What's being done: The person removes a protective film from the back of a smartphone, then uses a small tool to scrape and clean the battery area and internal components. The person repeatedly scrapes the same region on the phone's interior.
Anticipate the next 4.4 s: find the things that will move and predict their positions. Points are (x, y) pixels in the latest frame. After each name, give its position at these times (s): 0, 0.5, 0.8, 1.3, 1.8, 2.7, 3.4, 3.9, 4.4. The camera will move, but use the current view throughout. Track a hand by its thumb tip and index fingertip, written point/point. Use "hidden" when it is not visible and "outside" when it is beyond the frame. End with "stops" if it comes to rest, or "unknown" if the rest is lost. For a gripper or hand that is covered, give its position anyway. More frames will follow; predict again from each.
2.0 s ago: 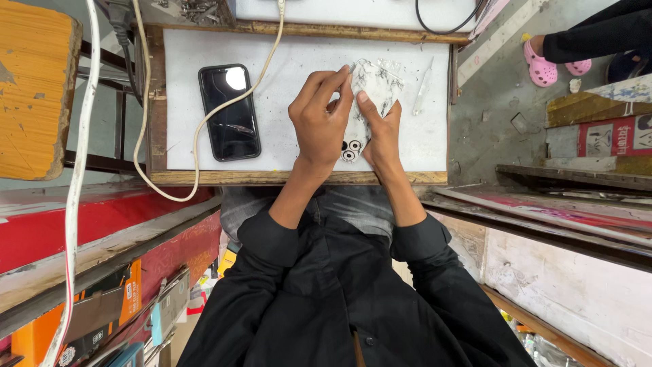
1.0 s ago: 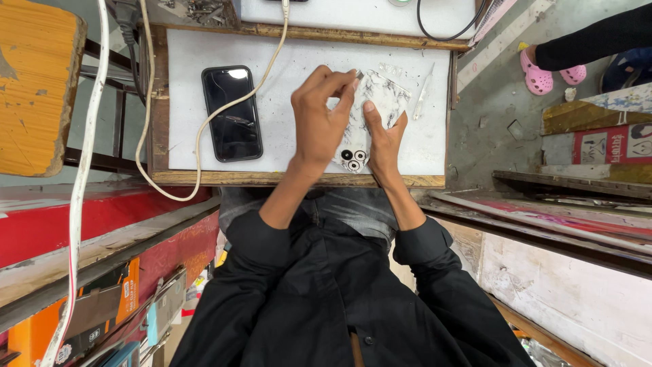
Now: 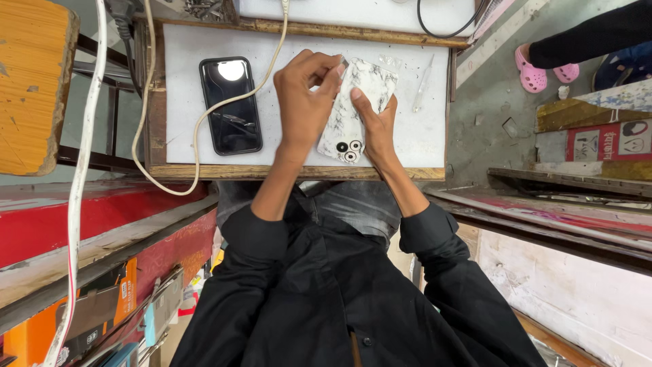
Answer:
smartphone body with white battery: (357, 113) (354, 117) (355, 119) (360, 118) (364, 118) (354, 123) (369, 121) (353, 127) (356, 128)
marble-patterned phone back cover with gray inside: (358, 110) (355, 114) (357, 116) (362, 113) (369, 110) (356, 120) (375, 111) (354, 124) (359, 125)
small metal pry blade: (344, 64) (341, 55) (345, 63) (349, 72) (348, 73) (347, 75) (345, 78) (344, 80) (354, 85)
left hand: (342, 67)/(342, 59) (336, 58)/(339, 47) (339, 72)/(339, 57) (347, 82)/(345, 72) (350, 86)/(348, 81) (346, 75)/(344, 73) (353, 85)/(353, 84) (346, 77)/(343, 76) (349, 91)/(351, 82)
right hand: (353, 90)/(352, 78) (352, 94)/(342, 83) (356, 97)/(351, 79) (357, 99)/(355, 83) (360, 102)/(363, 87) (351, 101)/(344, 92) (362, 107)/(370, 90) (347, 108)/(339, 97) (350, 110)/(354, 93)

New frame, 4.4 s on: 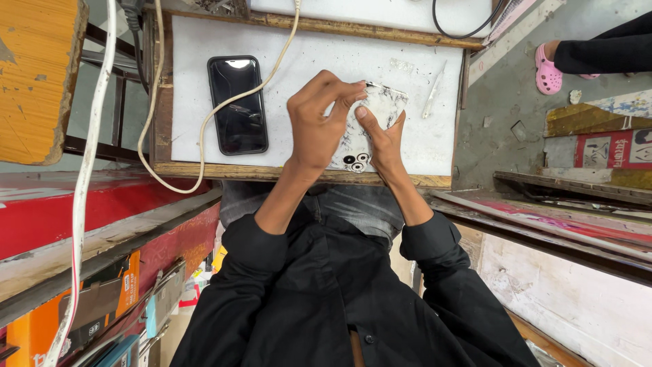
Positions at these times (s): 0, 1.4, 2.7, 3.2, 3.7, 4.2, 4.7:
smartphone body with white battery: (365, 128) (369, 91) (374, 95) stops
marble-patterned phone back cover with gray inside: (368, 125) (363, 102) (370, 106) (370, 106) (371, 110) (369, 117) (356, 132)
small metal pry blade: (366, 85) (355, 77) hidden hidden hidden hidden hidden
left hand: (360, 91)/(363, 82) (345, 75)/(352, 66) (220, 16)/(223, 14) (279, 49)/(276, 36) (353, 112)/(344, 100) (342, 116)/(349, 103) (338, 146)/(348, 128)
right hand: (360, 110)/(364, 93) (398, 77)/(371, 57) (387, 78)/(358, 62) (386, 80)/(358, 67) (383, 80)/(362, 65) (367, 89)/(357, 65) (368, 98)/(355, 70)

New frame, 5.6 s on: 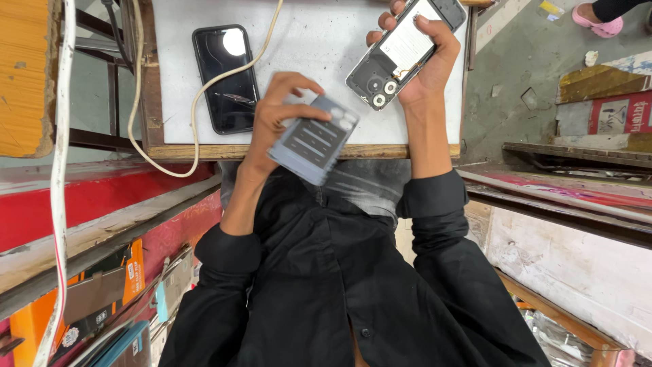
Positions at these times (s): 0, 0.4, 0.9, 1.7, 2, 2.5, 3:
smartphone body with white battery: (405, 49) (411, 53) (421, 51) (385, 37) (355, 52) (338, 100) (338, 106)
marble-patterned phone back cover with gray inside: (314, 140) (287, 104) (333, 100) (339, 54) stops
left hand: (326, 138)/(327, 119) (286, 93)/(318, 88) (331, 101)/(350, 60) (347, 1)/(346, 2) (312, 26)/(317, 17) (302, 98)/(296, 89) (307, 109)/(293, 101)
right hand: (422, 22)/(408, 8) (431, 27)/(423, 11) (447, 34)/(443, 4) (390, 40)/(389, 10) (428, 22)/(376, 16) (453, 18)/(427, 4) (464, 23)/(452, 6)

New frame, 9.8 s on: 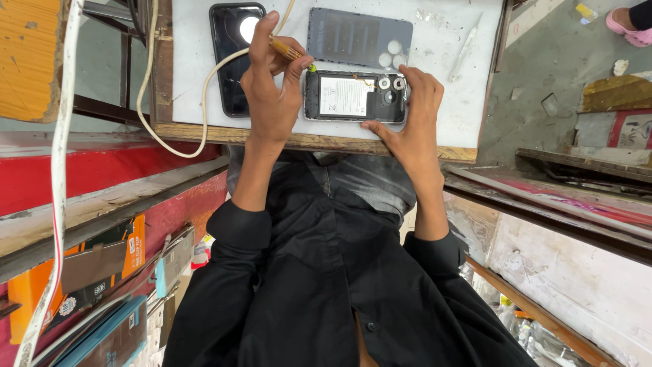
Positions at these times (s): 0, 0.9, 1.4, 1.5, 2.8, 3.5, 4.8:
orange precision screwdriver: (288, 51) (310, 50) (322, 50) (321, 41) (316, 36) (321, 41) (323, 41)
left hand: (310, 56)/(273, 19) (334, 50)/(328, 3) (319, 47)/(335, 1) (339, 45)/outside (320, 53)/(324, 4) (327, 51)/(332, 3) (333, 55)/outside
right hand: (360, 126)/(402, 70) (360, 122)/(414, 72) (358, 124)/(411, 76) (359, 125)/(412, 76) (327, 78)/(329, 68) (327, 80)/(329, 69) unknown

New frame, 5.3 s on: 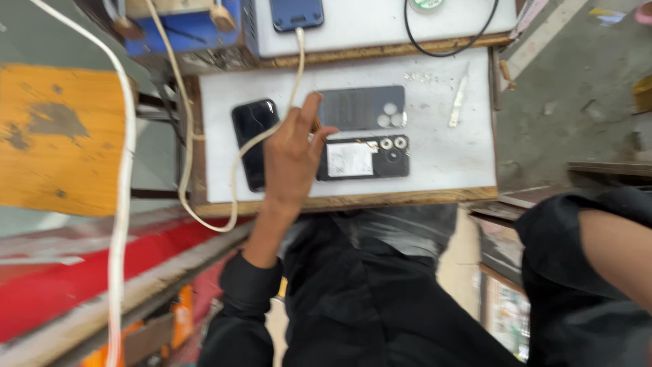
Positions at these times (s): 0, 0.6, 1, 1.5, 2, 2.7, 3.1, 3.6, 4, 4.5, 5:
orange precision screwdriver: (315, 122) (314, 124) (314, 125) (312, 126) (294, 129) (301, 130) (304, 130) (315, 128) (303, 128) stops
left hand: (327, 129)/(317, 90) (325, 132)/(323, 94) (327, 134)/(314, 99) (321, 133)/(311, 97) (307, 131)/(282, 101) (312, 138)/(318, 109) (319, 129)/(302, 102) (317, 133)/(308, 101) (322, 132)/(301, 99) (317, 130)/(305, 97) (314, 136)/(298, 104)

